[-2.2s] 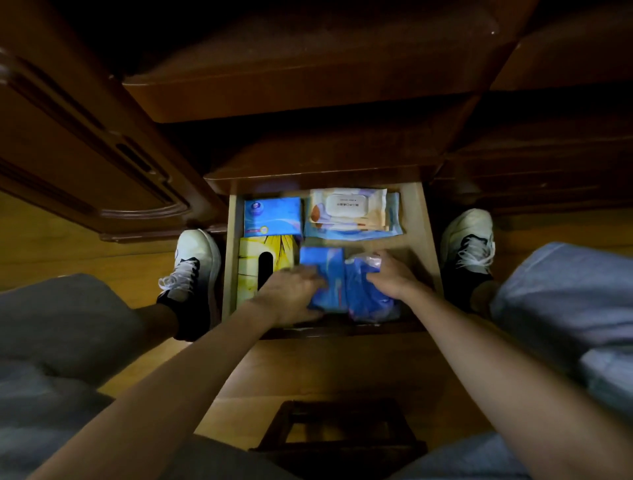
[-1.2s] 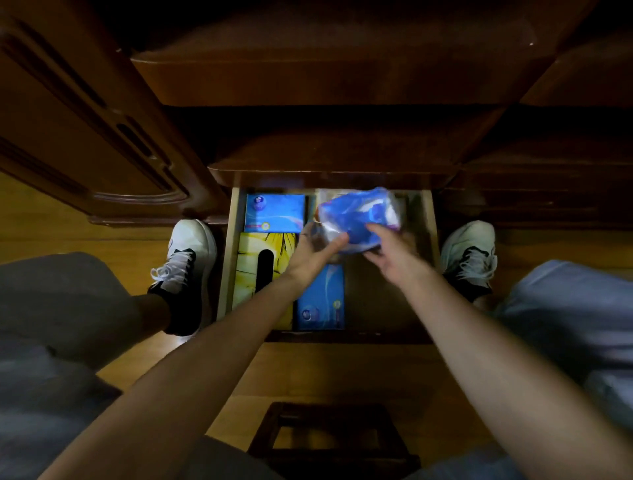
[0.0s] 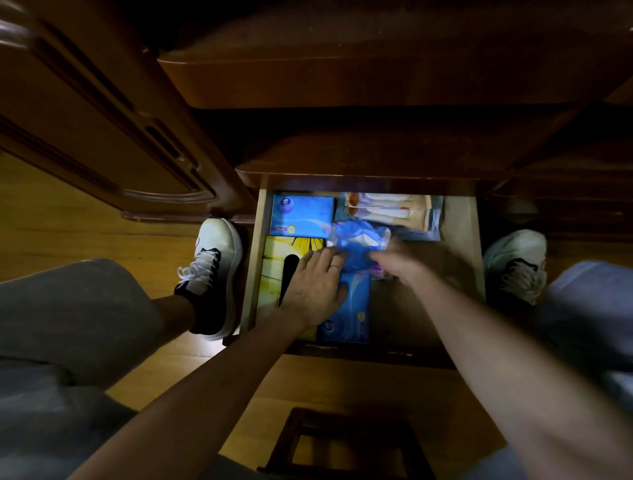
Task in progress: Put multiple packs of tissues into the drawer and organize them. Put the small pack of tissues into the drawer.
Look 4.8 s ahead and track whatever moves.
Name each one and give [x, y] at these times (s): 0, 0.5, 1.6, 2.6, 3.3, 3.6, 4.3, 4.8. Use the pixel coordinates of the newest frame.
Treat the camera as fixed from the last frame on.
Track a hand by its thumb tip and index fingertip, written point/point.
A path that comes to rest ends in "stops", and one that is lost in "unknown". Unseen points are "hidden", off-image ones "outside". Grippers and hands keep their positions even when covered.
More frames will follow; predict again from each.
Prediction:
crinkled blue tissue pack in clear wrap: [358, 245] [364, 247] [357, 245] [363, 246] [363, 246] [360, 248] [359, 260] [359, 260]
stack of wet wipe packs: [391, 213] [390, 208] [415, 261] [428, 288] [430, 295] [427, 300] stops
left hand: [346, 283]/[343, 253] [369, 270]/[363, 248] [359, 277]/[358, 255] [436, 291]/[396, 281] [380, 264]/[380, 260] [337, 276]/[341, 249] outside unknown
right hand: [364, 255]/[370, 246] [397, 206]/[401, 222] [429, 245]/[433, 228] [467, 262]/[483, 244] [437, 266]/[455, 236] [380, 268]/[375, 250] outside unknown

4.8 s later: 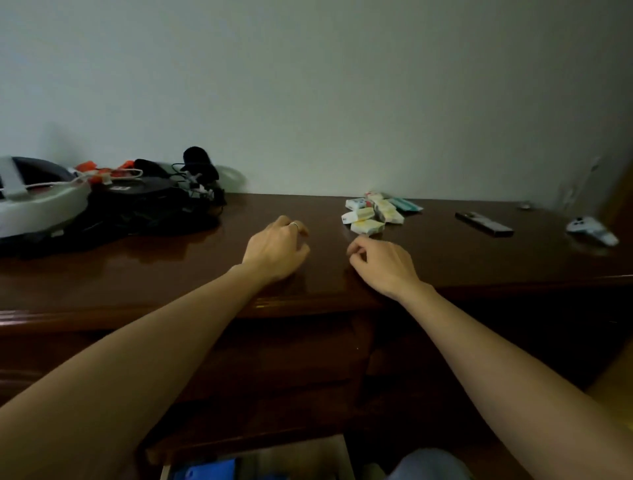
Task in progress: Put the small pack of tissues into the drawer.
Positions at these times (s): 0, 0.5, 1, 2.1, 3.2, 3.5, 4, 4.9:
small pale yellow tissue pack: [367, 227] [366, 225] [368, 218] [346, 234] outside outside outside outside
small cream tissue pack: [388, 212] [388, 212] [383, 209] [371, 232] outside outside outside outside
left hand: [307, 241]/[307, 230] [372, 219]/[364, 218] [373, 221]/[371, 209] [349, 244]/[336, 224] outside outside outside outside
right hand: [349, 253]/[346, 250] [365, 228]/[370, 223] [383, 219]/[392, 211] [362, 242]/[377, 223] outside outside outside outside

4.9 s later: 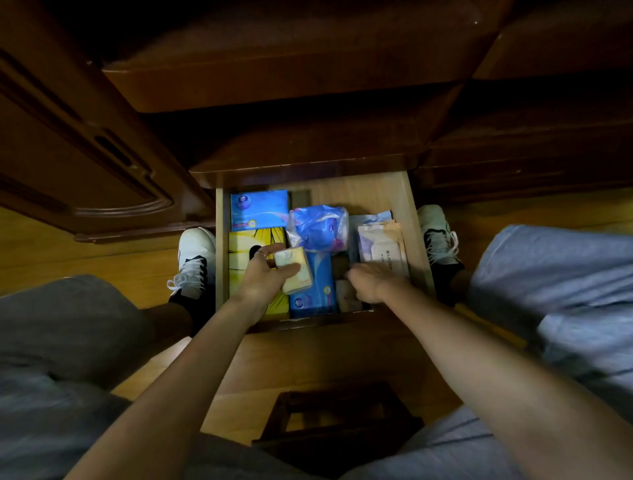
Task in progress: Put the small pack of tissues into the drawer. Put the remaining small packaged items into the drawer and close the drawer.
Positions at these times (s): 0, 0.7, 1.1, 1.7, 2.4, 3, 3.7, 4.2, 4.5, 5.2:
crinkled blue tissue pack in clear wrap: [318, 229] [318, 229] [320, 225] [318, 215] [320, 228] [327, 224] [316, 228] stops
small pale yellow tissue pack: [294, 269] [357, 264] [343, 261] [340, 257] [342, 263] stops
left hand: [298, 266]/[285, 248] [319, 247]/[320, 251] [304, 259]/[307, 240] [322, 250]/[320, 223] [343, 239]/[331, 194] [334, 227]/[329, 185] outside outside outside outside
right hand: [358, 293]/[353, 288] [358, 257]/[358, 261] [349, 250]/[353, 251] [352, 247]/[352, 242] [351, 255]/[353, 249] [352, 255]/[359, 254] outside outside outside outside

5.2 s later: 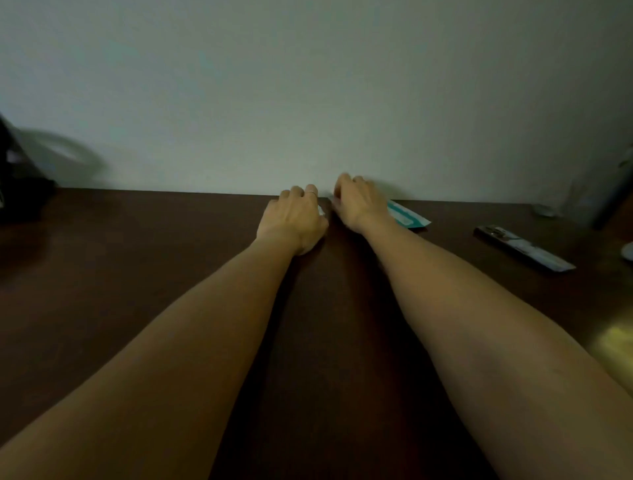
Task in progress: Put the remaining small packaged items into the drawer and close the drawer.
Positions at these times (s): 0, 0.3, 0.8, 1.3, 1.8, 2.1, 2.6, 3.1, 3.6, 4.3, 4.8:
small cartoon tissue pack with red heart: [351, 206] [349, 203] [292, 307] hidden hidden hidden hidden hidden hidden hidden hidden
small white printed tissue pack: [319, 211] [316, 207] hidden hidden hidden hidden hidden hidden outside outside outside
teal and white wipe packet: [407, 215] [413, 221] [328, 284] hidden hidden outside outside hidden hidden hidden hidden
left hand: [323, 213]/[312, 199] [320, 220]/[308, 199] [262, 285]/[269, 247] outside unknown
right hand: [331, 199]/[340, 192] [337, 202]/[364, 201] [324, 328]/[298, 276] outside/[257, 464] outside outside outside outside outside outside outside

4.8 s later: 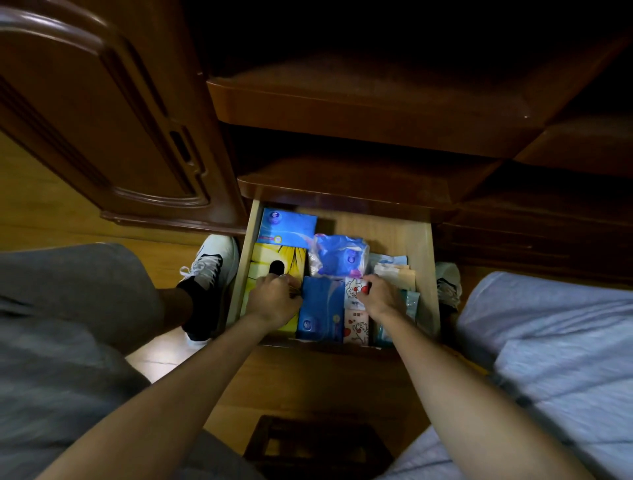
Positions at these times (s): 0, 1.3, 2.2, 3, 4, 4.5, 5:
wooden drawer: [334, 277] [338, 258] [339, 232] [339, 226] [341, 225] [340, 226] [343, 222]
small white printed tissue pack: [356, 294] [361, 256] [361, 256] hidden hidden hidden hidden
left hand: [299, 297]/[299, 284] [284, 296]/[295, 285] [290, 254]/[258, 231] [307, 235]/[278, 209] [302, 238]/[274, 205] [260, 198]/[276, 197] [269, 209]/[294, 217]
right hand: [357, 292]/[361, 281] [388, 314]/[387, 295] [395, 262]/[426, 254] [374, 242]/[414, 225] [373, 248]/[414, 223] [430, 236]/[415, 240] [412, 231]/[390, 227]

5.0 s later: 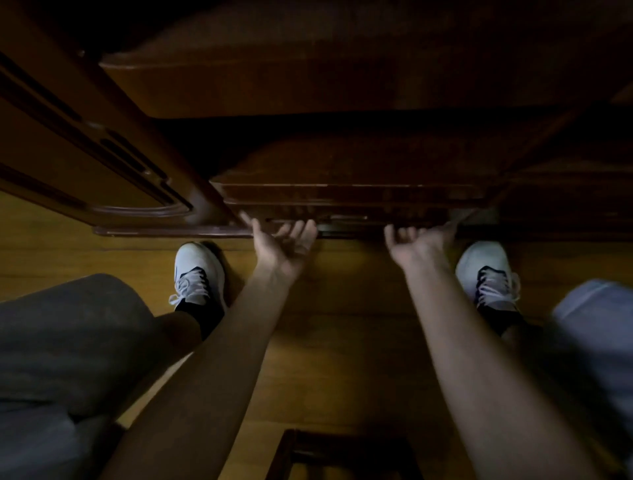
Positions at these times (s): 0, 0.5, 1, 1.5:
wooden drawer: [351, 215] [339, 215] [329, 211] [335, 211]
left hand: [255, 212]/[290, 215] [254, 211]/[274, 219] [247, 209]/[274, 205] [254, 207]/[275, 213]
right hand: [442, 219]/[412, 214] [401, 207]/[360, 218] [394, 204]/[369, 212] [381, 210]/[367, 219]

